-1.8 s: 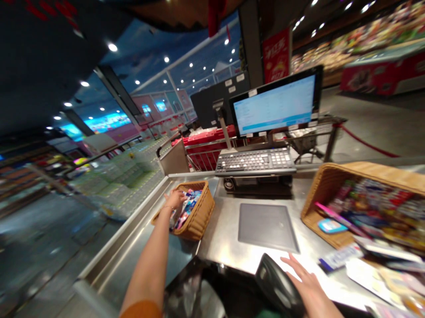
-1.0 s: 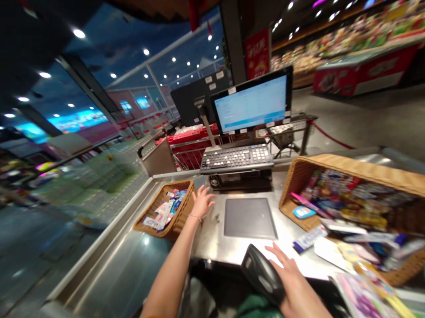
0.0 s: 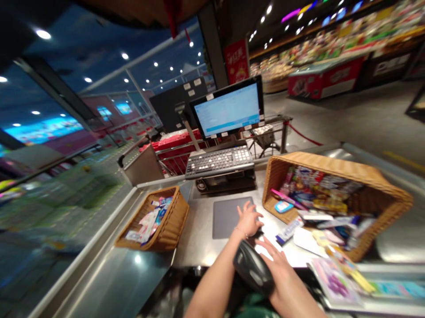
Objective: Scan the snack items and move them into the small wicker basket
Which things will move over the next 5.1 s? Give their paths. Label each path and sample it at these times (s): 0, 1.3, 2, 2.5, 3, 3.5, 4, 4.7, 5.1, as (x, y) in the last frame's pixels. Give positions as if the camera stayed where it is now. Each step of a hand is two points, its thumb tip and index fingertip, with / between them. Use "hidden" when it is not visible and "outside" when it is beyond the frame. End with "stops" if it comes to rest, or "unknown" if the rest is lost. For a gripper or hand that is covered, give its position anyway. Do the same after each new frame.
long white and blue snack pack: (290, 231) hidden (283, 220) (284, 222) (286, 224) (275, 222) (266, 219) (246, 210) (239, 209)
right hand: (268, 284)/(248, 253) (270, 280)/(251, 246) (271, 283)/(252, 254) (270, 277)/(254, 245) (270, 276)/(254, 248) (270, 280)/(251, 247) (267, 279)/(249, 252) unknown

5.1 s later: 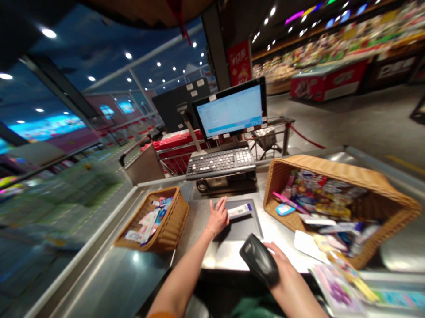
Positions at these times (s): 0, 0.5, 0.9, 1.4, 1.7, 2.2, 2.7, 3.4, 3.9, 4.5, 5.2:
black handheld barcode scanner: hidden (265, 250) (265, 250) (263, 252) (259, 255) (254, 261) (252, 265) (250, 266) stops
long white and blue snack pack: (239, 211) (234, 210) (232, 209) (227, 206) (225, 205) (222, 206) (215, 206) (209, 204) (204, 203) (198, 200) (189, 197)
left hand: (227, 216)/(226, 215) (224, 216)/(222, 215) (221, 214)/(220, 214) (216, 213)/(215, 213) (214, 213)/(213, 212) (211, 214)/(210, 214) (205, 215)/(205, 214) (200, 214)/(199, 213) (195, 213)/(194, 212) (188, 211)/(187, 211) (181, 208)/(180, 206)

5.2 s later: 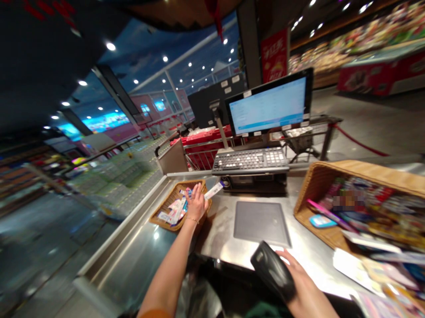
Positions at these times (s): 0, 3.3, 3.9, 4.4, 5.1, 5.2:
black handheld barcode scanner: (274, 271) hidden (278, 273) (281, 273) stops
long white and blue snack pack: (213, 191) (194, 193) stops
left hand: (206, 200)/(205, 197) (206, 200)/(206, 196) (216, 201)/(217, 198) (223, 202)/(224, 199) (237, 204)/(238, 200) (238, 204)/(239, 201)

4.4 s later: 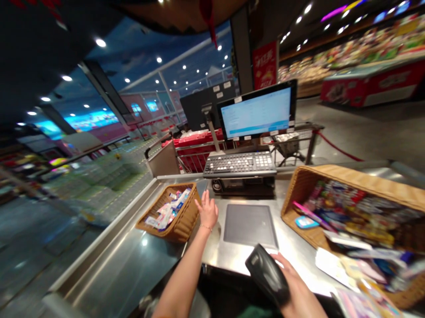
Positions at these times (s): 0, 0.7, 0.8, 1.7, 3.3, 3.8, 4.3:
black handheld barcode scanner: (268, 275) (269, 273) (269, 273) (271, 274) hidden hidden (296, 267)
left hand: (214, 205)/(215, 202) (227, 207)/(228, 203) (228, 207)/(229, 203) (248, 214)/(249, 210) (288, 227)/(288, 221) (313, 235)/(315, 230) (331, 238)/(332, 239)

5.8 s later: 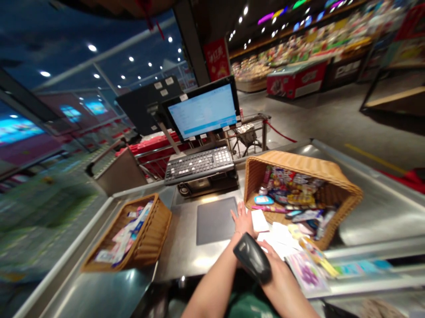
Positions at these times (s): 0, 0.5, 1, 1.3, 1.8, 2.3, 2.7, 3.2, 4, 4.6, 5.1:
black handheld barcode scanner: hidden hidden (256, 252) (252, 251) (248, 251) (248, 254) (248, 255) (247, 256) (245, 259) (243, 261) (238, 264)
small white box with orange edge: hidden (236, 202) (223, 198) (220, 198) (213, 200) (206, 201) (203, 202) (200, 202) (196, 204) (191, 205) (187, 208)

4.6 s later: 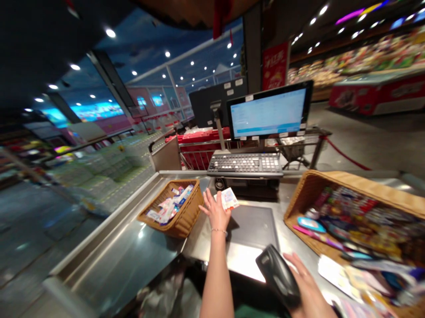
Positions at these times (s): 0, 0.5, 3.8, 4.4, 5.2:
black handheld barcode scanner: (278, 276) (275, 275) (264, 279) stops
small white box with orange edge: (229, 199) (225, 200) (194, 201) (188, 201) (181, 202)
left hand: (227, 209)/(220, 193) (224, 210)/(216, 193) (194, 210)/(184, 196) (188, 210)/(179, 196) (181, 211)/(171, 199)
right hand: (286, 289)/(273, 265) (284, 284)/(270, 263) (268, 286)/(258, 268) (266, 283)/(257, 263) (262, 287)/(255, 264)

